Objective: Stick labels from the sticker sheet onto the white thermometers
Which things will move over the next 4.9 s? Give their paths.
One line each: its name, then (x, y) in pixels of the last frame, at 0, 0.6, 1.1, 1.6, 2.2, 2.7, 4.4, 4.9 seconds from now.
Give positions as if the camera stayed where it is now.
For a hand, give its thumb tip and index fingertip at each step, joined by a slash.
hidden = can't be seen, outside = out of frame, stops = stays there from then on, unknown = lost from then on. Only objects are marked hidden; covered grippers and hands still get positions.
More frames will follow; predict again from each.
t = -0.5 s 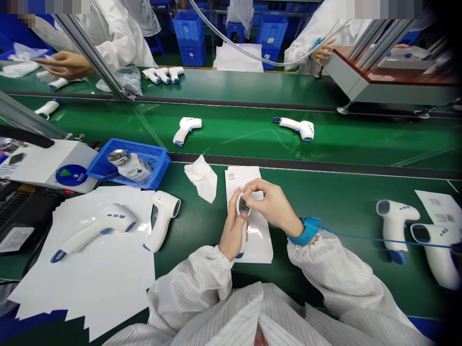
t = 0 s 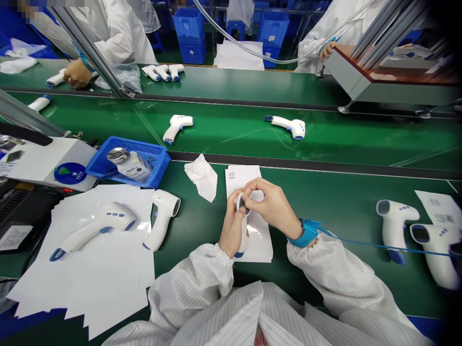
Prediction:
white and blue thermometer: (241, 219) (238, 194) (244, 220) (243, 199) (207, 120) stops
white and blue thermometer: (289, 126) (289, 126) (289, 126) (289, 126) (247, 120) (218, 190) (194, 218) outside
left hand: (243, 204)/(243, 190) (242, 202)/(239, 186) (254, 204)/(241, 182) (258, 215)/(232, 174) (265, 231)/(266, 204) (224, 191)/(203, 163) (212, 203)/(194, 182) outside
right hand: (247, 196)/(245, 198) (250, 199)/(255, 205) (248, 198)/(254, 184) (233, 215)/(234, 188) (256, 127)/(265, 123) (231, 178)/(217, 166) (263, 258)/(272, 251) unknown

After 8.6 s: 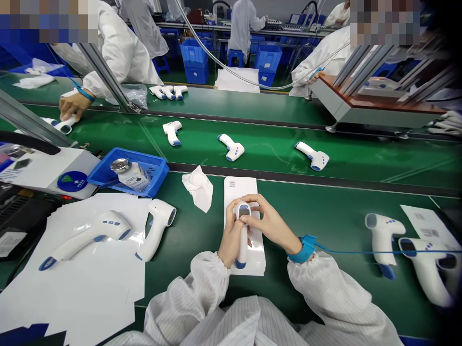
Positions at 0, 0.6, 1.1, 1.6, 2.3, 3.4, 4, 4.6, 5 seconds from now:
white and blue thermometer: (243, 229) (238, 216) (226, 150) (234, 120) stops
white and blue thermometer: (232, 146) (232, 146) (232, 146) (199, 140) (216, 221) (220, 212) (223, 213) (239, 230) (240, 228)
left hand: (244, 214)/(240, 201) (251, 236)/(238, 200) (239, 215)/(230, 183) (235, 220)/(240, 201) (228, 216)/(208, 198) (233, 212)/(220, 192) (236, 213)/(223, 191) (250, 228)/(236, 203) (249, 229)/(236, 203)
right hand: (242, 214)/(242, 202) (240, 221)/(238, 202) (245, 177)/(244, 166) (197, 141)/(203, 132) (233, 205)/(232, 186) (271, 218)/(266, 216) (237, 248)/(234, 251) (248, 229)/(248, 232) (244, 213)/(246, 216)

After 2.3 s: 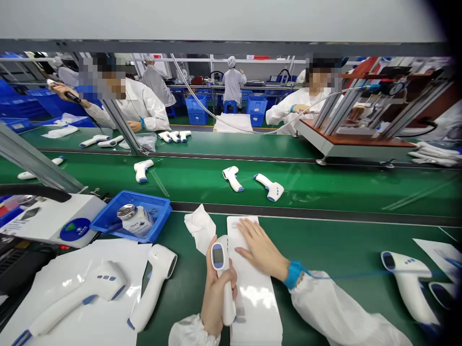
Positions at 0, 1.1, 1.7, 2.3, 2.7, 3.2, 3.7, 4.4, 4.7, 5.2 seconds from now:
white and blue thermometer: (223, 274) (228, 262) (230, 264) (249, 285) (250, 283) (249, 284) (249, 288) (249, 288) (248, 287) (243, 260)
left hand: (234, 264)/(212, 240) (240, 257)/(225, 233) (243, 258)/(228, 232) (259, 278)/(242, 246) (258, 280)/(241, 246) (260, 282)/(242, 245) (249, 275)/(239, 248) (248, 274)/(238, 249) (257, 288)/(240, 247) (254, 283)/(223, 232)
right hand: (239, 248)/(236, 225) (281, 264)/(275, 262) (246, 306)/(244, 311) (257, 281)/(258, 285) (251, 260)/(253, 265) (251, 259)/(252, 262) (251, 258)/(251, 261) (247, 267)/(245, 255) (247, 256)/(245, 257) (240, 270)/(234, 251)

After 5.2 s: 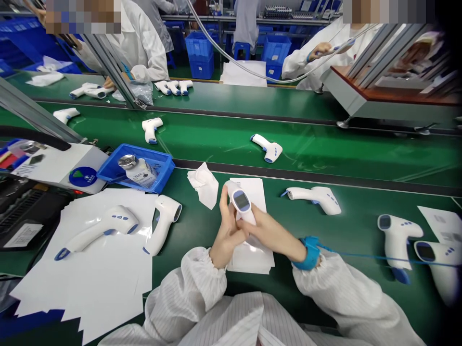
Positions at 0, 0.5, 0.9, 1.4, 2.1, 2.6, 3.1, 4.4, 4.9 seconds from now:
white and blue thermometer: (243, 206) (97, 126) stops
white and blue thermometer: (268, 147) (259, 146) (234, 214) (237, 226) (236, 224) (237, 222) (239, 223) (239, 227) (238, 228)
left hand: (251, 228)/(223, 186) (217, 216)/(211, 200) (233, 202)/(241, 193) (246, 217)/(231, 198) (245, 218)/(230, 197) (247, 218)/(235, 196) (248, 223)/(236, 196) (240, 219)/(234, 197) (240, 219)/(233, 197)
right hand: (238, 219)/(234, 204) (256, 151)/(275, 140) (249, 208)/(236, 189) (241, 181)/(238, 182) (239, 186)/(239, 188) (257, 245)/(259, 248) (243, 208)/(245, 211) (242, 207)/(242, 209) (240, 207)/(240, 206)

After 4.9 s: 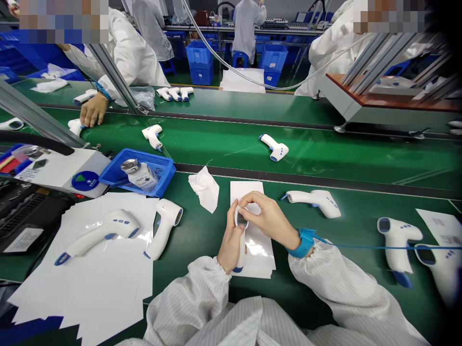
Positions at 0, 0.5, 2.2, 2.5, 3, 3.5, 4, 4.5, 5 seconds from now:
white and blue thermometer: (240, 231) (242, 231) (252, 135) stops
white and blue thermometer: (274, 147) (274, 147) (244, 144) (231, 198) (239, 238) (247, 232) stops
nearly empty white sticker sheet: (253, 232) (253, 232) (52, 250) (63, 252) stops
left hand: (241, 222)/(235, 200) (241, 223)/(233, 202) (22, 260)/(8, 261) (125, 226)/(120, 206) (248, 228)/(233, 204) (255, 227)/(240, 204) (257, 227)/(241, 203) (256, 228)/(240, 203) (252, 230)/(239, 203)
right hand: (242, 210)/(241, 209) (241, 208)/(238, 209) (246, 153)/(248, 140) (242, 194)/(238, 187) (262, 229)/(258, 229) (258, 232)/(257, 236) (254, 228)/(255, 230) (249, 214)/(250, 217) (248, 214)/(249, 216)

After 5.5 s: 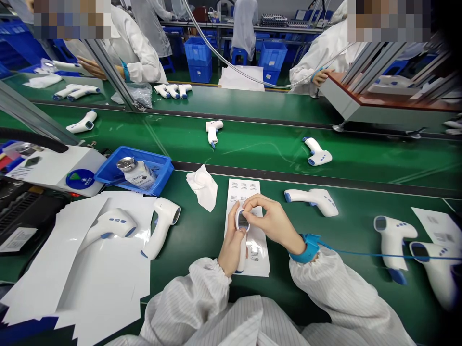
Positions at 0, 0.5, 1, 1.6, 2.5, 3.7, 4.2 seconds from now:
white and blue thermometer: (242, 233) (241, 232) (232, 209) (230, 207) (230, 207) (274, 142) (267, 140)
white and blue thermometer: (317, 151) (317, 151) (317, 151) (317, 151) (317, 151) (317, 151) (228, 129)
left hand: (242, 225)/(236, 202) (239, 215)/(239, 204) (237, 217)/(233, 198) (235, 217)/(228, 198) (234, 216)/(229, 198) (249, 227)/(245, 201) (235, 220)/(238, 210)
right hand: (245, 212)/(247, 215) (246, 208)/(247, 210) (246, 214)/(248, 213) (244, 217)/(243, 217) (243, 222)/(243, 213) (271, 156)/(277, 148) (235, 144)/(247, 134)

